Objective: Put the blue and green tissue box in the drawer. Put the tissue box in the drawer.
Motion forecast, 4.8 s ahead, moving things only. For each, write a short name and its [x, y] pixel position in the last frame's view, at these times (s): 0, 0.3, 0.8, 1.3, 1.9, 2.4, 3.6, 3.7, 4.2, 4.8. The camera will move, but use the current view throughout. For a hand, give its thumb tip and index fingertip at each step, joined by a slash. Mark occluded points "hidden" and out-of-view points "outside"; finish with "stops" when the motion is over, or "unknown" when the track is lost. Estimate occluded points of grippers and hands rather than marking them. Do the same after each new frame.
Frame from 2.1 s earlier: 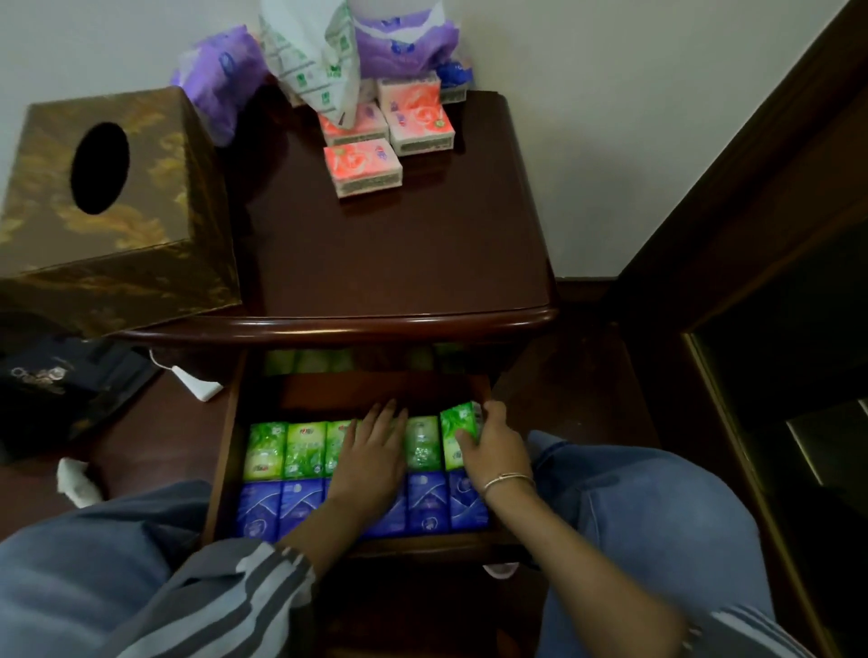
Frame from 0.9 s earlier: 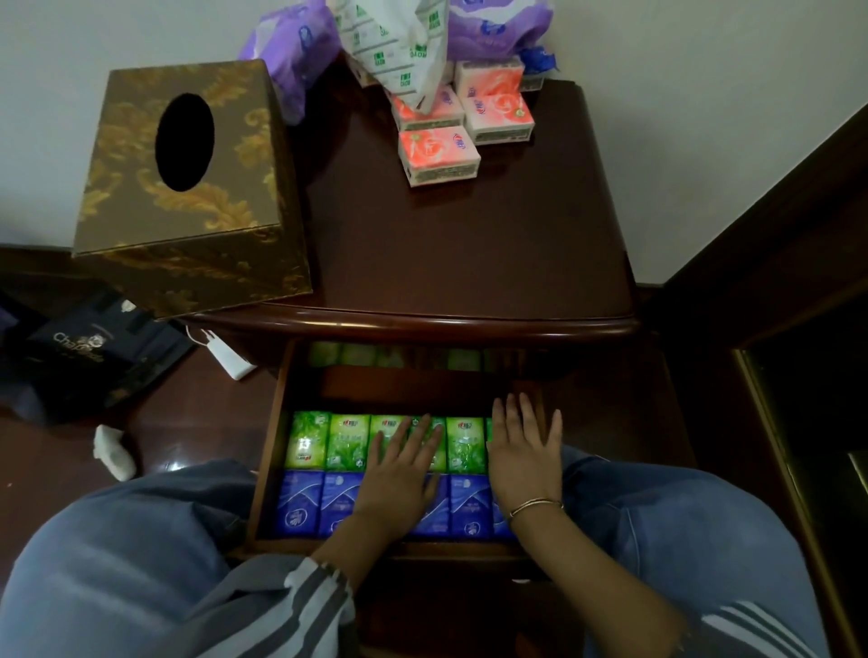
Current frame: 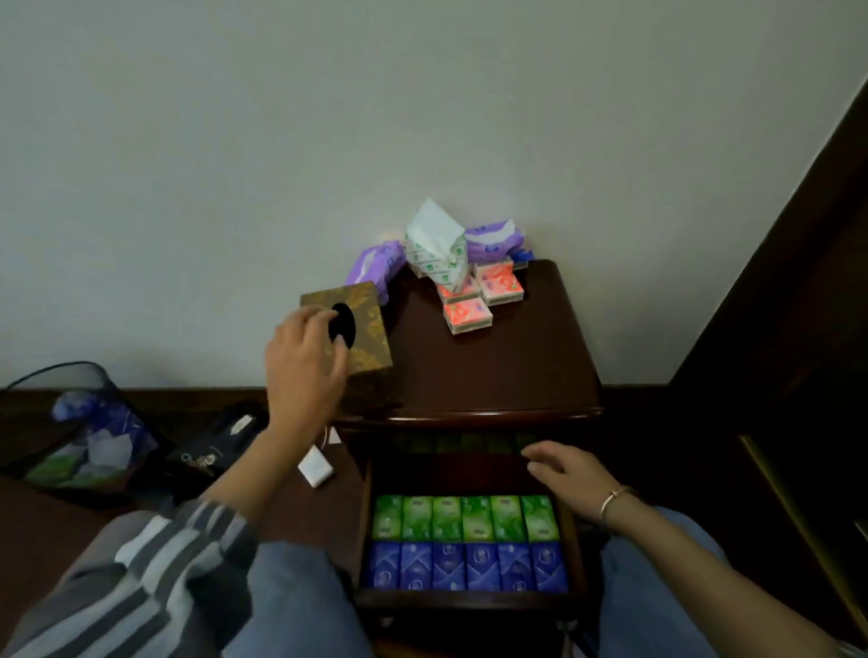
brown and gold tissue box: [350, 339] [360, 347] [390, 408] [518, 490] [466, 511] [450, 503] [435, 486] [438, 484] [433, 476] [431, 477]
left hand: [336, 338]/[326, 314] [345, 348]/[326, 365] [389, 445]/[371, 446] [362, 518]/[359, 514] [399, 494]/[397, 494] [407, 489]/[384, 479] [378, 515]/[380, 476] [380, 513]/[384, 473] [376, 499]/[379, 466] [382, 507]/[373, 461]
right hand: [529, 469]/[521, 455] [443, 414]/[437, 416] [410, 414]/[449, 403] [557, 484]/[562, 476] [488, 474]/[509, 489] [501, 486]/[493, 486] [482, 493]/[489, 475] [484, 494]/[487, 473] [479, 487]/[483, 464] [479, 490]/[485, 464]

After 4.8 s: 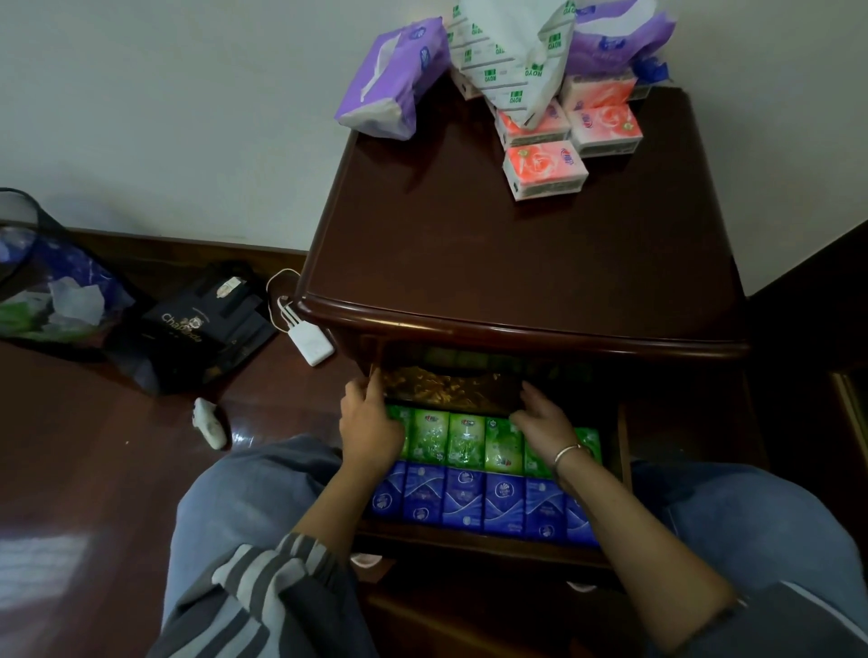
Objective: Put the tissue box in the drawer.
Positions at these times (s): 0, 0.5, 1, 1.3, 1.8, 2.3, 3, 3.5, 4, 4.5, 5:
white tissue pack with green print: [511, 54] [511, 54] [511, 54] [511, 54] [503, 60] [606, 68] [582, 512] [570, 406] [562, 405] [554, 400] hidden
purple soft tissue pack: [393, 79] [393, 79] [393, 79] [393, 79] [400, 85] [384, 136] [395, 347] [374, 318] [403, 271] [374, 276] [350, 298]
left hand: [386, 422]/[377, 363] [393, 430]/[392, 385] [397, 372]/[411, 339] [390, 94]/[382, 75] [399, 111]/[359, 115] [403, 167]/[358, 164] [367, 391]/[369, 362] [353, 360]/[347, 329] [395, 298]/[374, 285] [361, 307]/[346, 293] [339, 331]/[326, 320]
right hand: [511, 414]/[521, 379] [505, 443]/[513, 388] [607, 419]/[582, 380] [652, 103]/[636, 93] [529, 92]/[552, 84] [634, 144]/[642, 122] [640, 587]/[632, 585] [553, 430]/[554, 427] [580, 436]/[574, 412] [568, 424]/[565, 393] [549, 439]/[532, 403]

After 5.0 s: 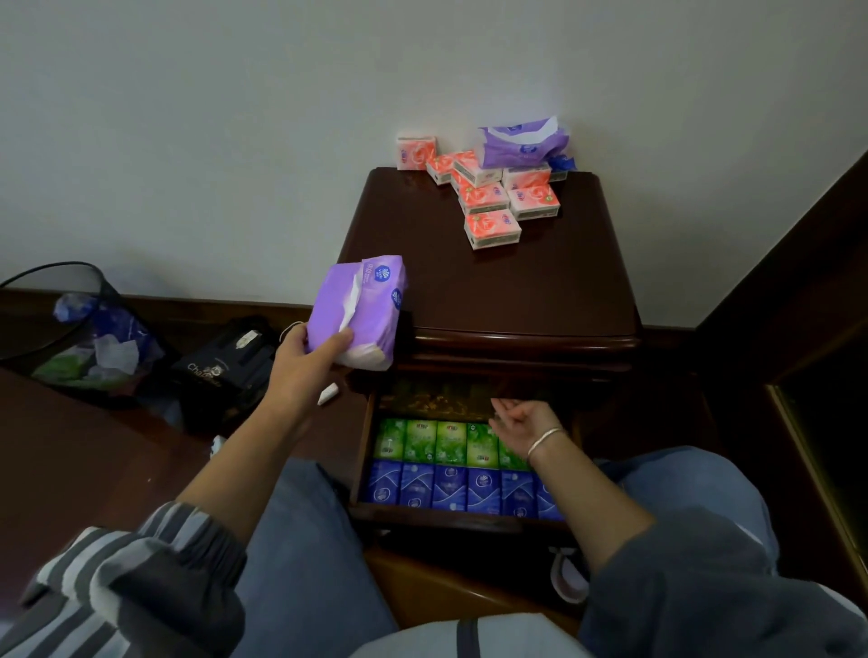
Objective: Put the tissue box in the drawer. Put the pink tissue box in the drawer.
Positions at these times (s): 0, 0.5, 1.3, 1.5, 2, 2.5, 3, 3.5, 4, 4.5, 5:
purple soft tissue pack: [358, 312] [360, 331] [417, 440] [410, 449] [403, 452] [398, 437] stops
wooden drawer: [495, 369] [479, 410] [471, 434] stops
pink pocket tissue pack: [416, 153] [416, 153] [416, 153] [416, 153] [416, 153] [416, 153] [413, 150] [402, 157] [404, 148] [410, 177] [396, 251]
pink pocket tissue pack: [442, 167] [442, 167] [442, 167] [442, 167] [442, 167] [442, 167] [442, 167] [432, 178] [420, 179] [405, 171] hidden
left hand: [351, 331]/[341, 328] [353, 351]/[338, 342] [387, 449]/[391, 408] [378, 456]/[390, 431] [377, 461]/[388, 443] [382, 242]/[380, 215] [455, 170]/[445, 143] [427, 191]/[423, 177] [409, 195]/[408, 162] [406, 186]/[400, 161] [394, 273]/[374, 244]
right hand: [511, 424]/[499, 401] [509, 446]/[501, 426] [473, 396]/[466, 402] [449, 447]/[454, 454] [447, 442]/[447, 473] [550, 243]/[577, 222] [542, 249]/[571, 226] [542, 248]/[569, 225] [542, 246]/[570, 224] [543, 248]/[570, 226] [469, 259]/[503, 218]

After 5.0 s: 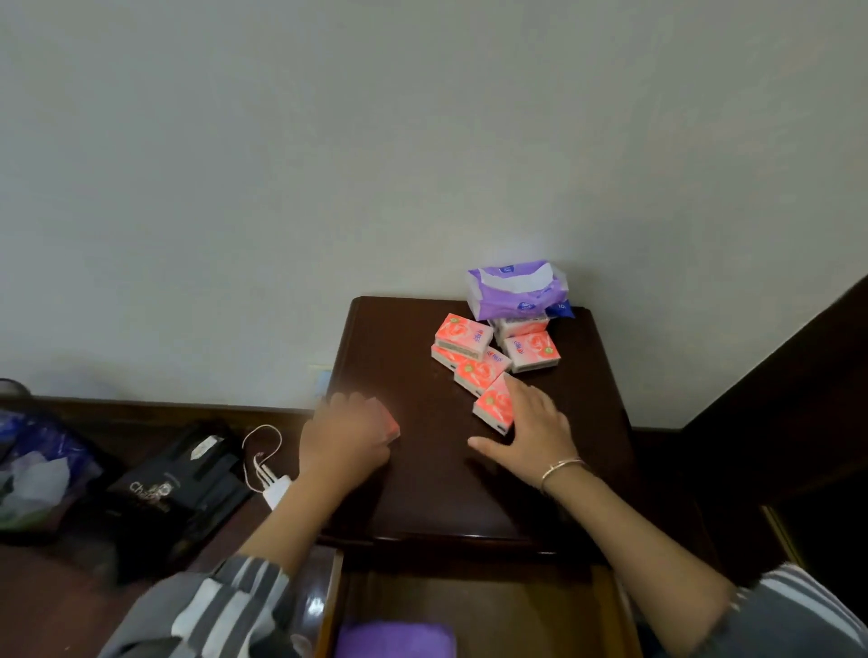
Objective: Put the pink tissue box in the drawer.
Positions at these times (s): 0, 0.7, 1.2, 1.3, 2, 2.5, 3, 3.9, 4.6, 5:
pink pocket tissue pack: [388, 427] [383, 436] [374, 449] [395, 497] [481, 624] outside outside outside outside outside
pink pocket tissue pack: hidden hidden [360, 453] [373, 501] [529, 654] [521, 630] [561, 627] [598, 633] [598, 633] [598, 616]
pink pocket tissue pack: [498, 404] [489, 365] [537, 424] [566, 505] outside outside outside outside [673, 648] [680, 640]
pink pocket tissue pack: [481, 370] [469, 371] [511, 419] [535, 499] outside stops
left hand: [385, 446]/[361, 408] [391, 456]/[364, 416] [386, 460]/[353, 431] [405, 508]/[370, 468] [539, 647]/[477, 603] [532, 626]/[485, 583] [572, 621]/[532, 579] outside/[521, 617] outside/[519, 641] [568, 611]/[567, 593]
right hand: [471, 436]/[504, 379] [463, 396]/[482, 343] [501, 447]/[537, 395] [521, 538]/[553, 471] outside/[610, 623] outside/[674, 627] outside/[628, 622] outside/[589, 632] outside/[675, 603] outside/[680, 595]

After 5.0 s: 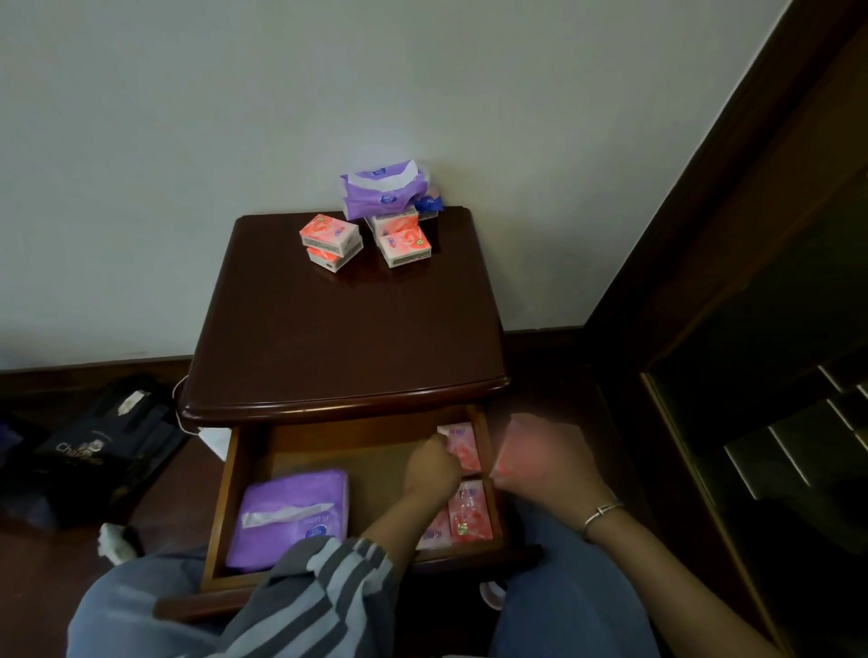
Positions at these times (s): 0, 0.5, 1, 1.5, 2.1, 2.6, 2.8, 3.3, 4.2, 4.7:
pink pocket tissue pack: [523, 452] [417, 459] [419, 459] [419, 449] stops
pink pocket tissue pack: [330, 233] [330, 233] [330, 233] [330, 233] [329, 254] [301, 274] [285, 259] [310, 275] [304, 298] [310, 298]
pink pocket tissue pack: [332, 256] [332, 256] [332, 256] [332, 256] [340, 266] [325, 274] [318, 278] [328, 277] [318, 295] [323, 300]
pink pocket tissue pack: [404, 246] [404, 246] [404, 246] [394, 242] [414, 259] [418, 272] [424, 272] [433, 286] [385, 280] [409, 305]
pink pocket tissue pack: [395, 222] [395, 222] [395, 222] [395, 222] [395, 222] [395, 222] [395, 222] [395, 222] [394, 270] [406, 286]
left hand: [443, 453]/[447, 443] [320, 504]/[318, 467] [319, 490]/[319, 459] [334, 254]/[302, 216] [336, 272]/[321, 232] [313, 300]/[300, 245] [311, 259]/[264, 233] [336, 273]/[278, 250] [319, 312]/[296, 275] [318, 312]/[297, 286]
right hand: [495, 482]/[514, 413] [398, 480]/[394, 429] [400, 472]/[398, 425] [378, 255]/[395, 215] [407, 280]/[411, 217] [400, 293]/[416, 245] [399, 290]/[429, 253] [417, 302]/[435, 268] [372, 296]/[395, 261] [403, 313]/[408, 276]

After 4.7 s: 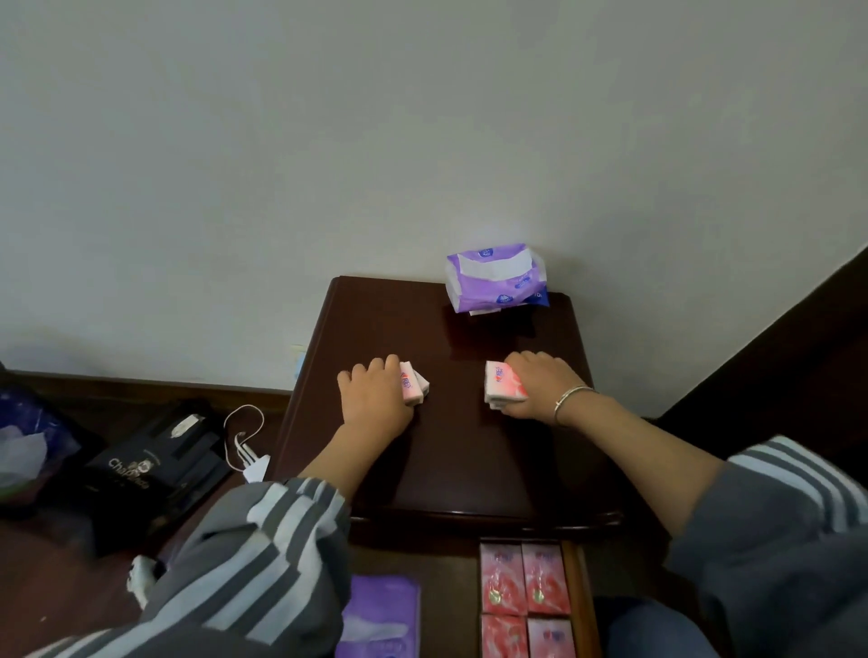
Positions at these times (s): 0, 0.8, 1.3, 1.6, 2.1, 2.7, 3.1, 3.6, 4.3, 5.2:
pink pocket tissue pack: [407, 383] [426, 566] [442, 610] [450, 622] [448, 629] stops
pink pocket tissue pack: [420, 387] [463, 591] hidden hidden hidden hidden hidden hidden hidden hidden
pink pocket tissue pack: [502, 397] [666, 588] [626, 625] [554, 627] [453, 571] [431, 597] [470, 599] [508, 621] [497, 626] [497, 626]
pink pocket tissue pack: [506, 380] [711, 590] [664, 615] [586, 615] [476, 594] [434, 561] [502, 586] [562, 642] [540, 634] [546, 630]
left hand: [412, 397]/[393, 365] [481, 597]/[439, 558] [483, 610]/[454, 572] [487, 620]/[462, 592] [452, 572]/[441, 564] [420, 553]/[428, 568] [488, 573]/[487, 575] [517, 604]/[517, 591] [463, 641]/[458, 598] [471, 615]/[476, 567]
right hand: [500, 411]/[508, 368] [682, 630]/[706, 591] [640, 656]/[662, 625] [559, 651]/[586, 632] outside/[491, 573] [568, 636]/[586, 596] [520, 612]/[526, 600] [593, 655]/[588, 608] outside/[523, 604] [555, 629]/[546, 583]

